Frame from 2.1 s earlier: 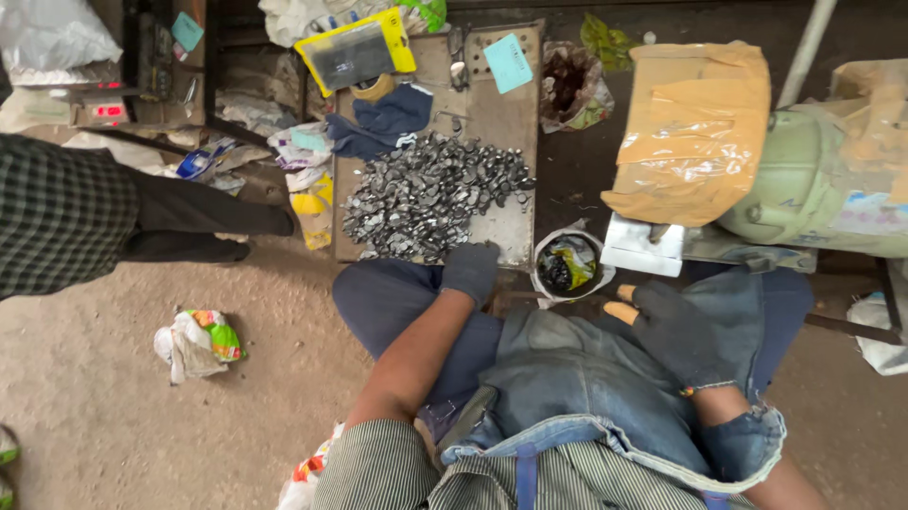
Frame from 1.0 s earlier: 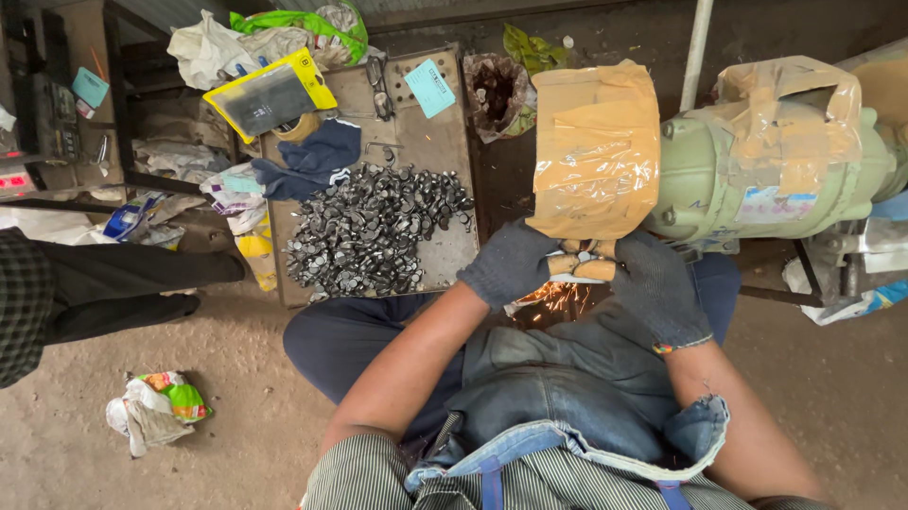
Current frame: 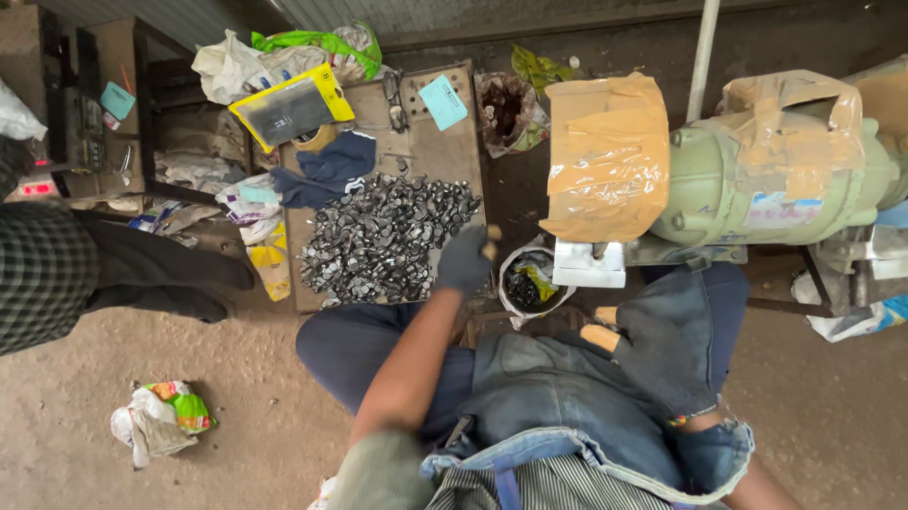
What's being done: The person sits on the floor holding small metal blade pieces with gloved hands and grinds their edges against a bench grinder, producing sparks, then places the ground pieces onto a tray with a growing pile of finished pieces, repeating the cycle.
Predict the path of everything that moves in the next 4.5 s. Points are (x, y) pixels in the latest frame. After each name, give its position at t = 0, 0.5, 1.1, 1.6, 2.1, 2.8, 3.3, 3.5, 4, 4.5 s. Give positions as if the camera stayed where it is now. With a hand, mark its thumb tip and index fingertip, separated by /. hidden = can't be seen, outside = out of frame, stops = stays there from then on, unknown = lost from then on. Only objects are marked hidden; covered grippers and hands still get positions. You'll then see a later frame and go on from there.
small metal blade piece: hidden hidden hidden hidden (573, 298) (601, 258) hidden hidden hidden hidden
left hand: (501, 242)/(505, 224) (582, 280)/(575, 255) (578, 261)/(579, 246) (485, 253)/(498, 225) (571, 309)/(567, 280) (583, 263)/(583, 247) (535, 307)/(551, 283) (495, 217)/(499, 180) (475, 259)/(488, 241) (575, 320)/(584, 290)
right hand: (588, 331)/(595, 311) (600, 288)/(613, 267) (590, 272)/(600, 249) (566, 340)/(570, 322) (574, 336)/(578, 302) (601, 268)/(600, 240) (570, 329)/(577, 306) (572, 330)/(578, 310) (581, 337)/(590, 319) (590, 323)/(579, 301)

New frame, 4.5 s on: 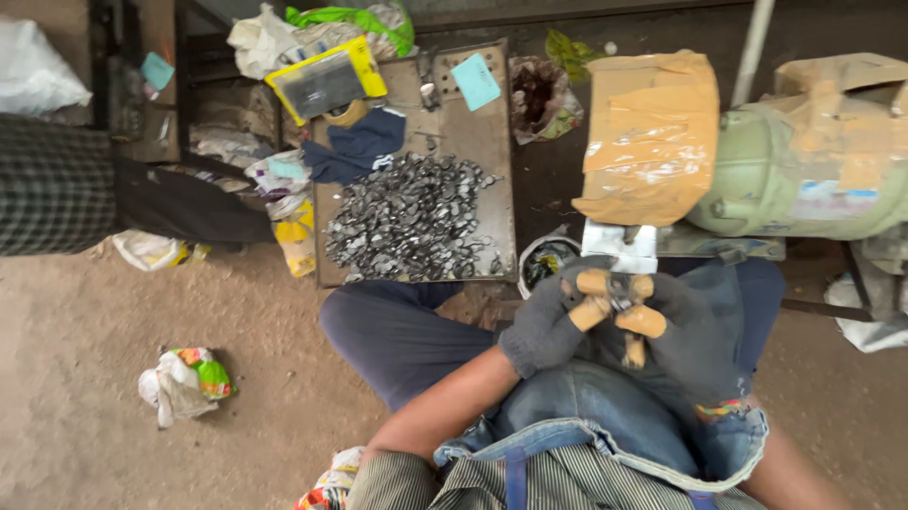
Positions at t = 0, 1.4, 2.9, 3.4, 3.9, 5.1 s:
small metal blade piece: hidden hidden (498, 261) (498, 261) hidden (628, 242)
left hand: (602, 305)/(613, 274) (506, 251)/(514, 223) (613, 247)/(616, 234) (600, 298)/(607, 277) (525, 250)/(516, 237) (609, 249)/(609, 230)
right hand: (618, 309)/(607, 287) (595, 317)/(604, 297) (642, 256)/(645, 233) (622, 303)/(638, 284) (598, 313)/(615, 286) (636, 249)/(647, 236)

